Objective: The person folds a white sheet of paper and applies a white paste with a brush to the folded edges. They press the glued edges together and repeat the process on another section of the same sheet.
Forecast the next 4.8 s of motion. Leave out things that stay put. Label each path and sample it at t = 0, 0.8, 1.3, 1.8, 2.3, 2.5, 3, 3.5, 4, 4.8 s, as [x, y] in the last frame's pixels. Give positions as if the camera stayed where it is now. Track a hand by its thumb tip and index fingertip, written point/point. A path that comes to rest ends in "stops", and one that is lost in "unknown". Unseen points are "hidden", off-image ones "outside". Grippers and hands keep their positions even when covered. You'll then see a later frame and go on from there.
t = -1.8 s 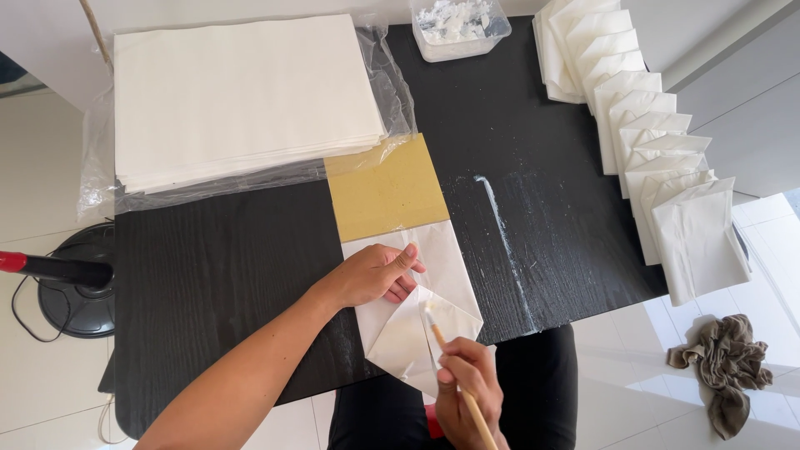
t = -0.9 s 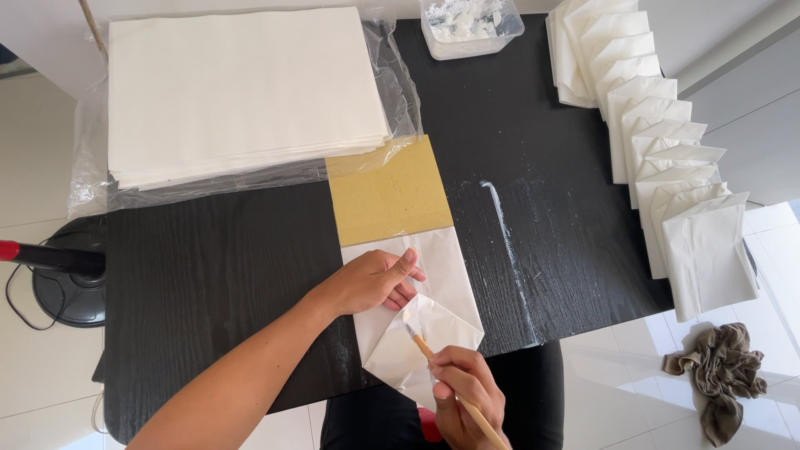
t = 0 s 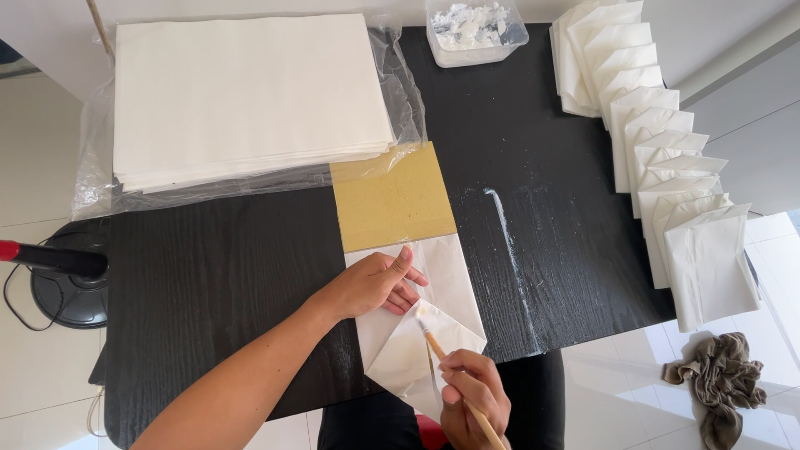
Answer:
long wooden-handled brush: [480, 419] [486, 422] [459, 427] [483, 428] [449, 429] [495, 408] [554, 369] [559, 370] [568, 386] [524, 412]
left hand: [412, 251]/[428, 291] [407, 245]/[427, 290] [407, 245]/[428, 292] [414, 253]/[429, 294] [413, 253]/[429, 295] [414, 254]/[429, 296] [415, 254]/[428, 295] [417, 256]/[430, 295] [417, 257]/[429, 295] [414, 354]/[443, 282]
right hand: [450, 391]/[449, 375] [458, 402]/[456, 387] [429, 412]/[428, 400] [454, 396]/[454, 383] [419, 407]/[418, 392] [454, 388]/[446, 379] [512, 344]/[499, 347] [526, 344]/[513, 343] [531, 354]/[518, 356] [487, 390]/[477, 380]

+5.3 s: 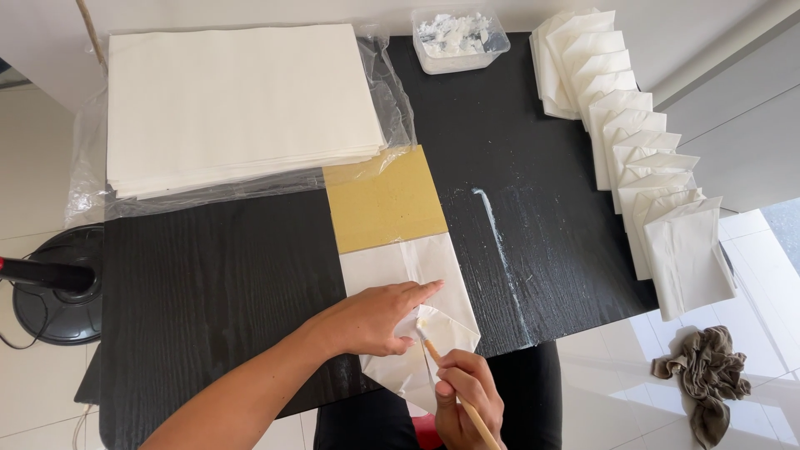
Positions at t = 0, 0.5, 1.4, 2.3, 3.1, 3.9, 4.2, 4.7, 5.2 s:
long wooden-handled brush: [479, 421] [486, 413] [487, 413] [537, 376] [540, 368] [609, 205] [538, 37] [501, 57] [506, 66]
left hand: [411, 347]/[442, 284] [403, 355]/[441, 288] [406, 359]/[440, 274] [408, 361]/[426, 256] [411, 359]/[417, 248] [419, 370]/[427, 255] [431, 353]/[383, 272] [415, 340]/[397, 309] [415, 345]/[404, 336]
right hand: [443, 386]/[442, 376] [451, 390]/[444, 377] [461, 391]/[458, 378] [510, 353]/[498, 349] [507, 345]/[497, 341] [583, 185]/[571, 177] [515, 29]/[513, 34] [480, 49]/[490, 43] [482, 198]/[484, 163]

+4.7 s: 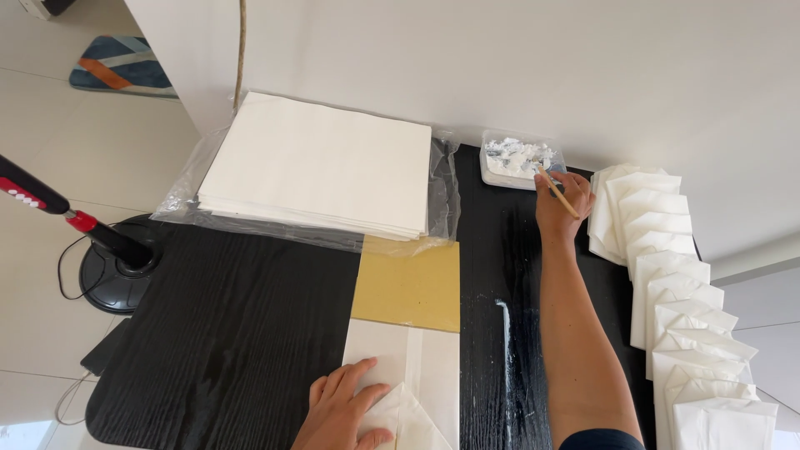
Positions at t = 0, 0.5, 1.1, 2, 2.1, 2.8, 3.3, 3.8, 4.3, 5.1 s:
folded white paper sheet: [401, 396] [398, 418] [394, 422] [396, 402] [397, 400] [398, 408] [397, 402] [396, 399] stops
left hand: [391, 433]/[385, 392] [387, 439]/[381, 424] outside/[382, 431] outside/[396, 439] outside/[396, 437] outside/[405, 435] outside/[404, 439] stops
right hand: [538, 179]/[548, 177] [496, 313]/[510, 281] outside/[406, 438] outside/[403, 436] outside/[402, 434] outside/[398, 426] outside/[401, 422] stops

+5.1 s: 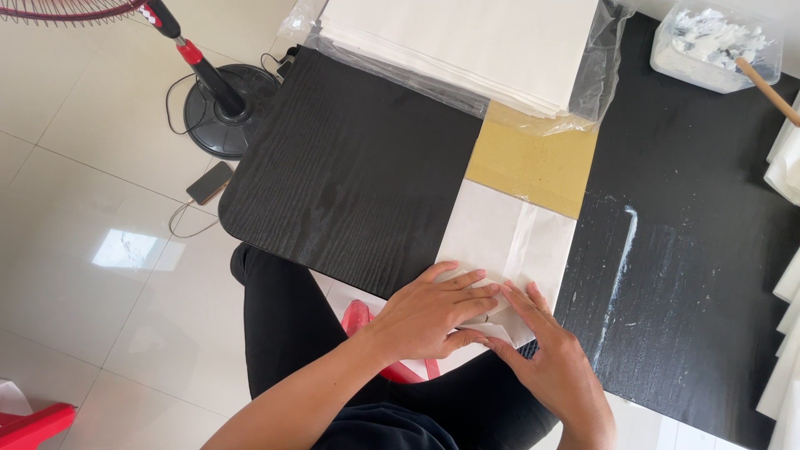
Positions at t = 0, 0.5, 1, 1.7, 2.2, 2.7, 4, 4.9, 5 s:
long wooden-handled brush: [765, 87] [765, 87] [765, 87] [765, 87] [765, 87] [765, 87] outside [711, 422] [690, 418]
folded white paper sheet: [504, 261] [501, 263] [503, 263] [503, 268] [502, 271] [505, 273] [494, 274] stops
left hand: [488, 338]/[499, 301] [482, 339]/[499, 301] [486, 327]/[502, 297] [494, 298]/[493, 282] [492, 318]/[496, 289] [487, 346]/[502, 314] [468, 354]/[495, 320] [471, 352]/[499, 296] [472, 353]/[498, 297]
right hand: [486, 341]/[501, 285] [489, 342]/[502, 286] [492, 338]/[502, 287] [495, 315]/[505, 288] [501, 313]/[506, 289] [758, 92]/[777, 91] outside [725, 424]/[685, 398] [694, 415]/[660, 398]

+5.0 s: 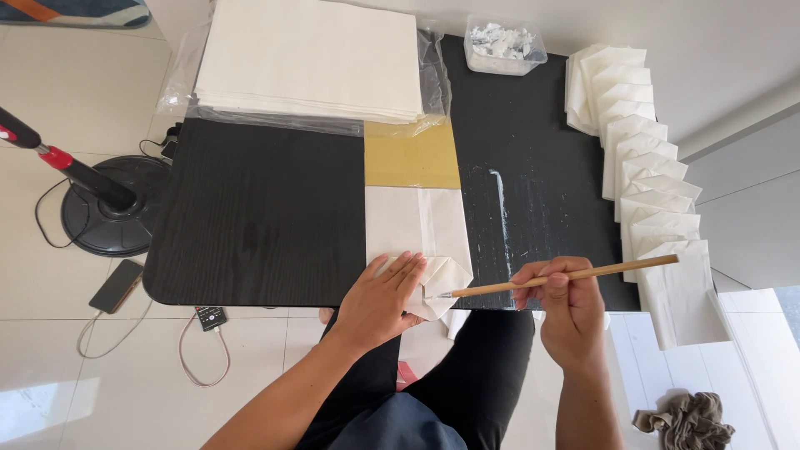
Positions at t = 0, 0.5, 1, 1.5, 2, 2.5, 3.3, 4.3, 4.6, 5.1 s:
long wooden-handled brush: [562, 278] [542, 294] [562, 311] [544, 305] [545, 320] [555, 318] [572, 336] [568, 279] [559, 280] [548, 278]
left hand: [424, 318]/[426, 264] [417, 308]/[425, 261] [417, 306]/[424, 260] [418, 312]/[423, 261] [421, 309]/[425, 260] [443, 326]/[424, 257] [438, 321]/[425, 259] [421, 309]/[432, 271] stops
right hand: [563, 274]/[544, 276] [530, 290]/[525, 298] [560, 309]/[547, 312] [536, 301]/[526, 308] [535, 317]/[525, 325] [550, 315]/[538, 319] [573, 334]/[557, 337] [581, 262]/[570, 274] [588, 255]/[567, 269] [550, 256]/[552, 268]

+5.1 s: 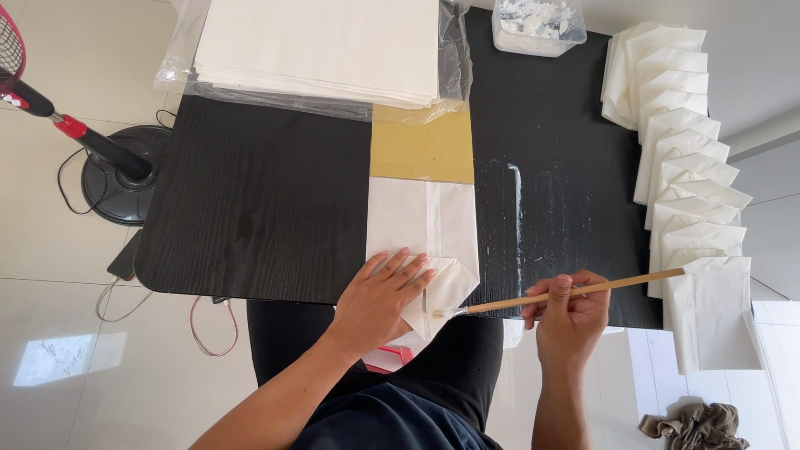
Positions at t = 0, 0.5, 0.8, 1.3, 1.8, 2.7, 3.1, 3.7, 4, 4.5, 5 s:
long wooden-handled brush: [560, 294] [562, 293] [582, 298] [597, 318] [551, 368] [546, 396] [559, 392] [533, 394] [560, 387] [568, 388] [574, 381]
right hand: [565, 270]/[566, 284] [560, 272]/[567, 287] [582, 274]/[587, 293] [583, 312]/[584, 295] [517, 359]/[515, 352] [510, 390]/[504, 379] [509, 377]/[512, 365] [494, 384]/[493, 370] [522, 378]/[519, 365] [521, 369]/[516, 359] [543, 370]/[526, 362]

